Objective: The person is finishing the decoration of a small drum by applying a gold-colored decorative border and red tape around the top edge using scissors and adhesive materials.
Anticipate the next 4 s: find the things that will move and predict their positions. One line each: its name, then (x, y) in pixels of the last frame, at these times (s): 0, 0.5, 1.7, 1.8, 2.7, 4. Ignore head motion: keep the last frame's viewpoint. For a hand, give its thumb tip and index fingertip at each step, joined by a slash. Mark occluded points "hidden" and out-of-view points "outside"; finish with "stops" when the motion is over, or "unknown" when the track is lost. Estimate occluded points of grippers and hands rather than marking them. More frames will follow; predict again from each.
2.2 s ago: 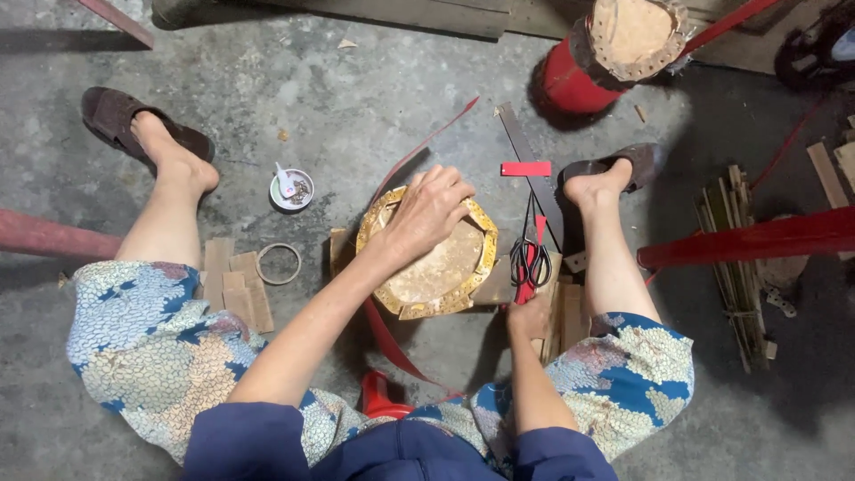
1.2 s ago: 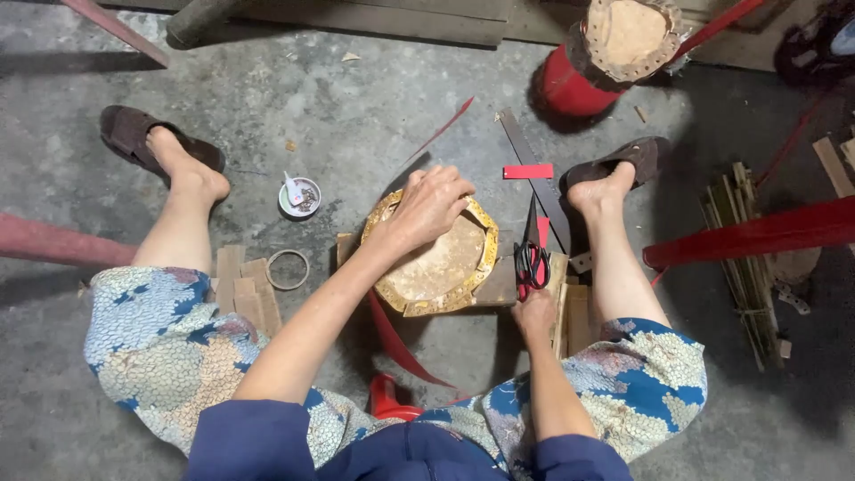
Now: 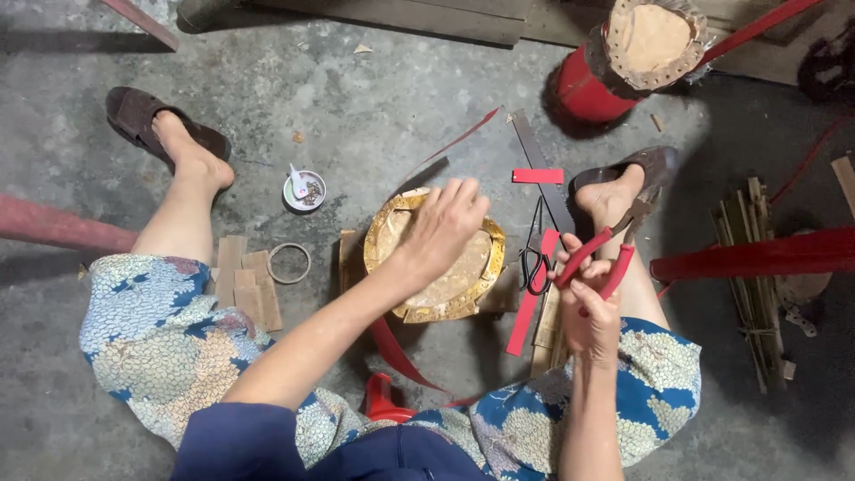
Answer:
red-handled pliers: (608, 249) (557, 244) (568, 260) (568, 264) (528, 228) (514, 235)
gold decorative border strip: (434, 254) (436, 266) stops
left hand: (468, 214)/(473, 214) (450, 261)/(466, 244) (453, 269)/(468, 250) (453, 268)/(468, 249) (453, 269)/(471, 241) (453, 264)/(480, 239)
right hand: (572, 285)/(588, 277) (555, 273)/(556, 259) (589, 251)/(554, 239) (591, 253)/(541, 230) (544, 247)/(540, 213) (536, 250)/(543, 231)

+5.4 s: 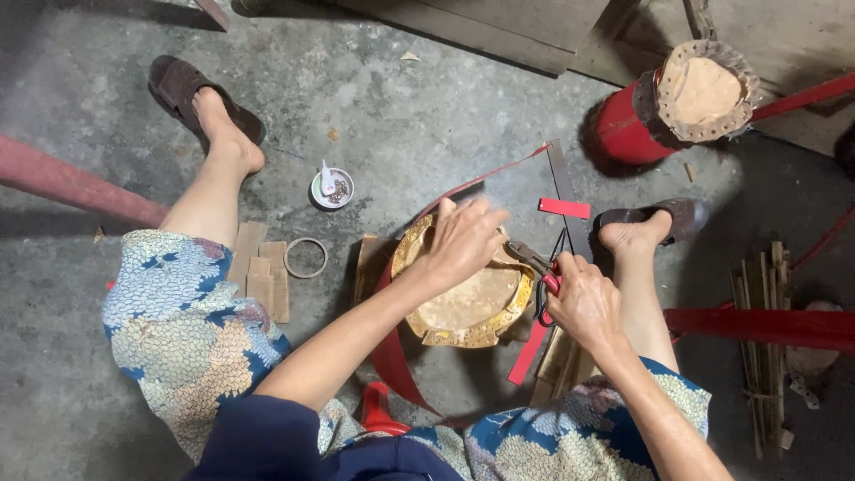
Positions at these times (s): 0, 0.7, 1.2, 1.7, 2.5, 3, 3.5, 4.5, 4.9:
left hand: (500, 233)/(508, 215) (501, 239)/(507, 240) stops
right hand: (554, 287)/(563, 277) (543, 288)/(552, 279) (558, 276)/(569, 270) (555, 279)/(567, 270) (545, 294)/(550, 280) (554, 283)/(564, 270) (542, 294)/(549, 279) (565, 273)/(575, 265) (542, 297)/(553, 286)

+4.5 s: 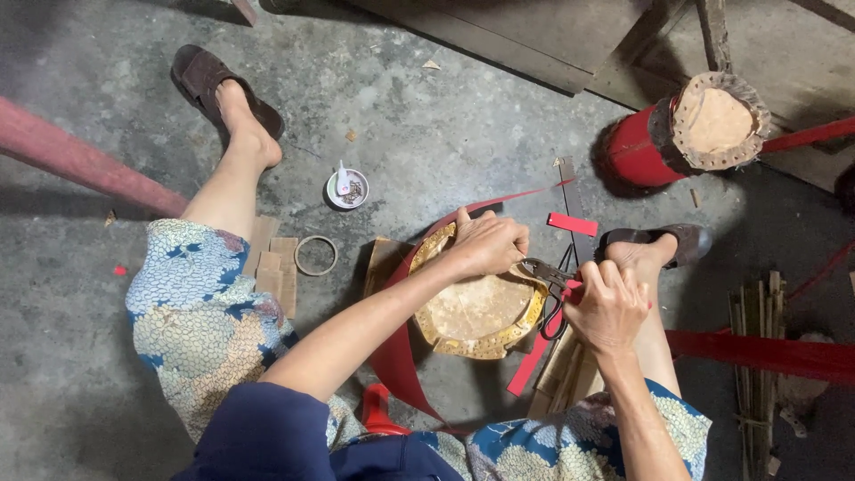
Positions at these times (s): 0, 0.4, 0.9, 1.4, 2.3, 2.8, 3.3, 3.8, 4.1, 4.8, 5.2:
red-handled pliers: (561, 281) (551, 286) (551, 289) (548, 290) (552, 286) (553, 285) (542, 286) (539, 291) (552, 286) (552, 288) (540, 291)
right hand: (574, 290)/(586, 283) (549, 312)/(561, 302) (547, 317)/(555, 305) (539, 316)/(549, 306) (555, 305)/(565, 291) (567, 291)/(574, 288) (542, 303)/(553, 296) (536, 313)/(545, 305) (574, 290)/(575, 291) (561, 295)/(572, 293) (530, 319)/(535, 306)

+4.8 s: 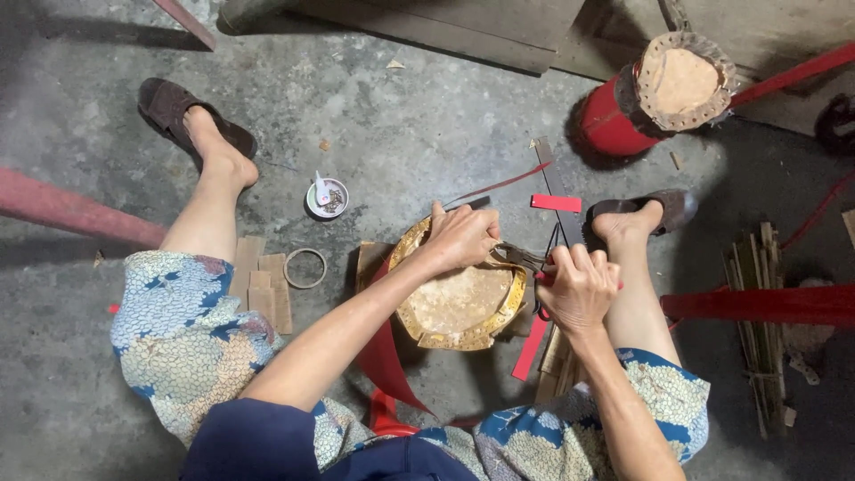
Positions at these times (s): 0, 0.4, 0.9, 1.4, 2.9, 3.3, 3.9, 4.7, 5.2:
red-handled pliers: (537, 266) (526, 270) (538, 260) (546, 260) (546, 272) (543, 272) (585, 264) (548, 317) (583, 280)
left hand: (492, 241)/(492, 241) (494, 239)/(492, 239) (494, 238)/(496, 242) (494, 242)/(495, 245) (497, 246)/(496, 247) (499, 246)/(496, 247) (495, 244)/(500, 236) (521, 240)/(510, 248) (447, 204)/(454, 208)
right hand: (547, 272)/(556, 268) (518, 299)/(522, 286) (541, 267)/(552, 258) (557, 264)/(566, 259) (556, 300)/(567, 282) (558, 286)/(572, 280) (568, 296)/(571, 281) (521, 335)/(513, 309) (570, 294)/(562, 267)

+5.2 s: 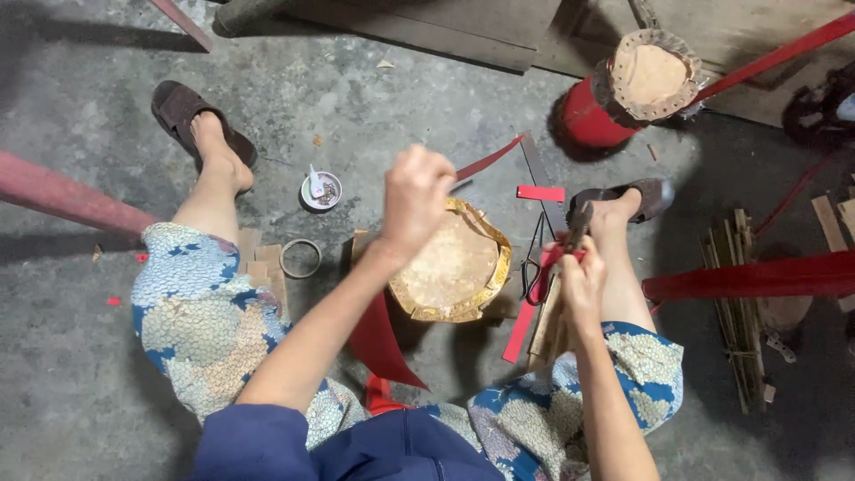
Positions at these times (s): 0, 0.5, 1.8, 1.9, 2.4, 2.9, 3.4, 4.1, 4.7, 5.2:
red-handled pliers: (572, 247) (534, 282) hidden hidden hidden hidden hidden hidden hidden hidden
left hand: (446, 175)/(452, 178) (353, 158)/(349, 153) (467, 208)/(477, 190) (469, 205)/(469, 199) (481, 207)/(490, 192) (489, 202)/(492, 204) (488, 206)/(487, 208) (482, 197)/(484, 199) stops
right hand: (560, 261)/(552, 237) (506, 261)/(519, 264) (494, 227)/(495, 224) (495, 226)/(496, 226) (494, 207)/(493, 202) stops

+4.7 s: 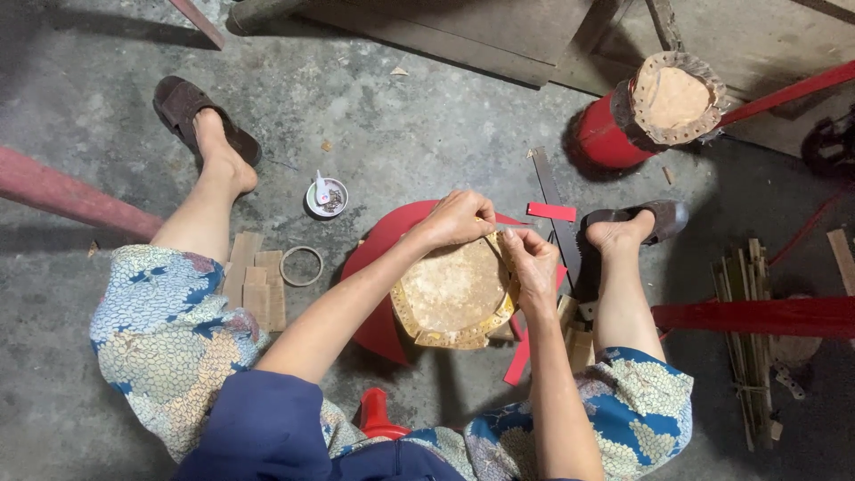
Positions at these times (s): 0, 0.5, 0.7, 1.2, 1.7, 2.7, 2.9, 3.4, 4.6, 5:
red-handled pliers: hidden hidden hidden hidden hidden hidden hidden (531, 312) (515, 300) (521, 296)
right hand: (503, 234)/(501, 238) (499, 238)/(500, 238) (498, 238)/(500, 238) (496, 241)/(498, 233) (494, 236)/(495, 232) (498, 234)/(494, 232) (505, 237)/(502, 229) (602, 274)/(608, 263) (500, 309)/(515, 274) (511, 304)/(522, 287)

